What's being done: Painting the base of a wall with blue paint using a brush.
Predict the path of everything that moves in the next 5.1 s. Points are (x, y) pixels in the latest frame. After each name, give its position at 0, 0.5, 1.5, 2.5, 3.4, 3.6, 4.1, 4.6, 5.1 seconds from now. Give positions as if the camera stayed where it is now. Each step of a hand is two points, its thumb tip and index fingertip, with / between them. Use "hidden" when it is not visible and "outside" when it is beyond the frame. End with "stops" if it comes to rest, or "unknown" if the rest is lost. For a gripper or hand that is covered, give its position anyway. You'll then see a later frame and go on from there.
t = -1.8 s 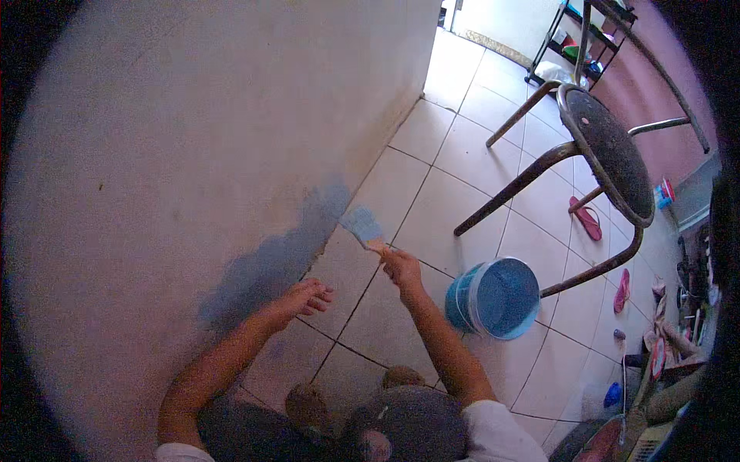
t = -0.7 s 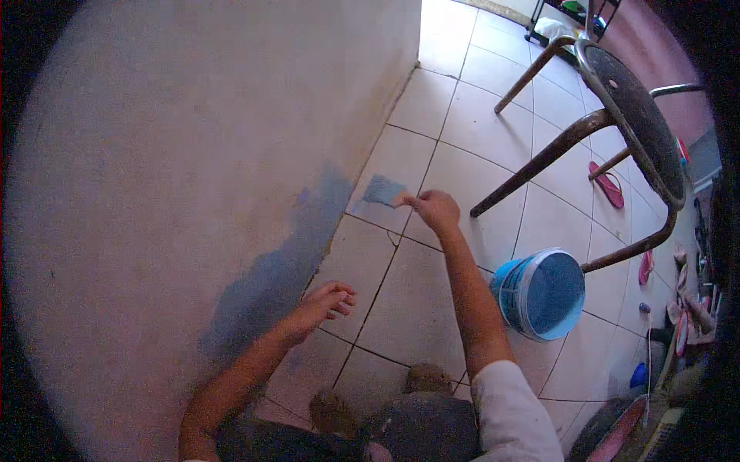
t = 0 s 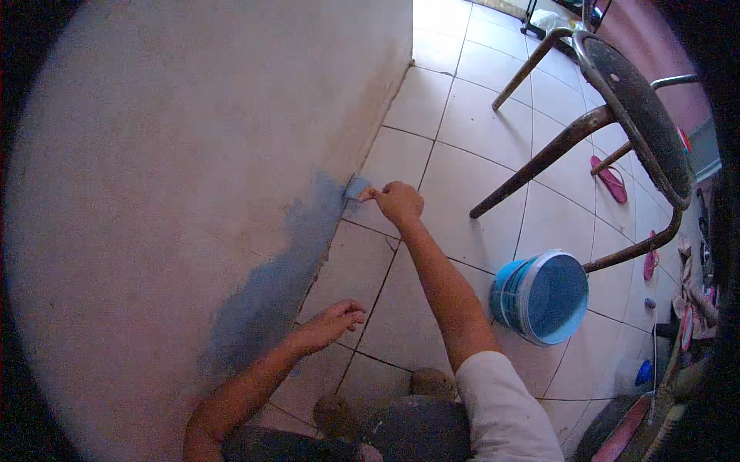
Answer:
paintbrush with wooden handle: (365, 193) (374, 191) (368, 225) (548, 286) (509, 212) (397, 181) (384, 176) (365, 159) (382, 179)
left hand: (358, 315)/(360, 314) (345, 313)/(348, 313) (325, 305)/(335, 307) (402, 324)/(399, 304) (328, 273)/(329, 271) (346, 264)/(342, 258) (346, 257)/(349, 260) (344, 244)/(352, 250) (347, 246)/(354, 252)
right hand: (369, 192)/(388, 200) (384, 193)/(397, 202) (385, 230)/(394, 249) (552, 290)/(565, 300) (536, 219)/(534, 242) (418, 188)/(415, 206) (398, 177)/(405, 185) (377, 155)/(389, 166) (390, 176)/(405, 182)

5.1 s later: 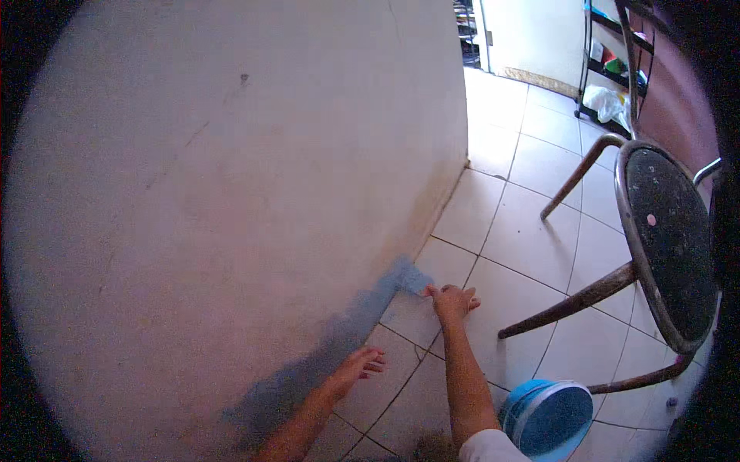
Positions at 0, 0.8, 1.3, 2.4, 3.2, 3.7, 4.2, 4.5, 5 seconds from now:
paintbrush with wooden handle: (423, 286) (427, 283) (432, 262) (442, 265) (440, 255) (442, 251) (450, 232) (449, 236) (453, 213)
left hand: (375, 350)/(382, 353) (373, 345)/(381, 347) (392, 344)/(397, 345) (375, 337)/(380, 338) (386, 336)/(392, 337) (387, 330)/(391, 331) (386, 327)/(390, 330) (385, 323)/(390, 330) (381, 325)/(384, 337)
right hand: (430, 285)/(445, 290) (433, 281)/(447, 290) (437, 264)/(445, 274) (448, 263)/(464, 272) (448, 257)/(449, 270) (444, 248)/(461, 257) (458, 232)/(466, 243) (453, 233)/(469, 242) (462, 214)/(457, 231)

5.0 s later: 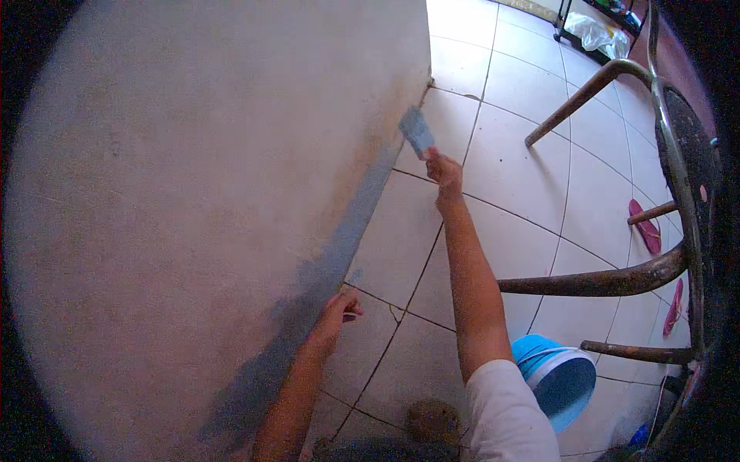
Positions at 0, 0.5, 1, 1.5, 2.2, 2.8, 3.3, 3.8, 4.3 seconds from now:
paintbrush with wooden handle: (424, 146) (421, 171) (438, 156) (387, 204) (356, 219) (349, 224) (374, 249) (389, 257) (359, 273)
left hand: (350, 292)/(356, 305) (344, 301)/(348, 314) (354, 308)/(360, 318) (351, 325)/(355, 333) (345, 341)/(349, 349) (338, 342)/(345, 347) (338, 340)/(344, 346) (338, 332)/(347, 339) (340, 335)/(349, 341)
right hand: (436, 147)/(431, 167) (424, 169)/(444, 179) (450, 157)/(445, 181) (392, 203)/(419, 211) (363, 223)/(391, 239) (360, 234)/(389, 241) (382, 251)/(408, 255) (397, 256)/(417, 256) (367, 274)/(390, 280)

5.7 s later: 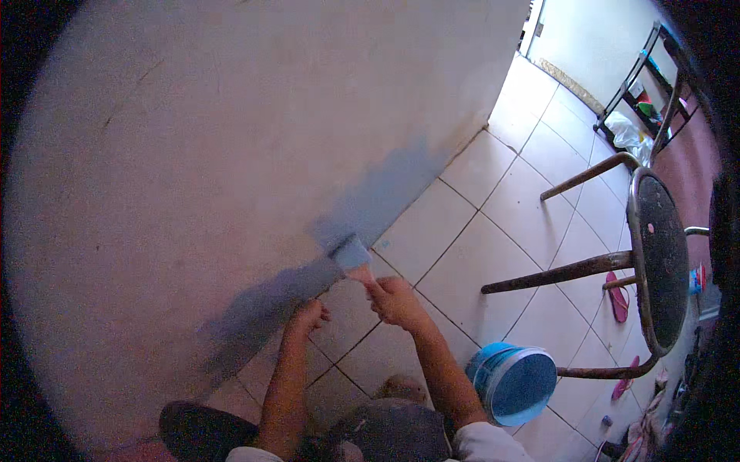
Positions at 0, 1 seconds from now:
paintbrush with wooden handle: (360, 269) (336, 274)
right hand: (367, 281)/(376, 301) (343, 289)/(350, 304)

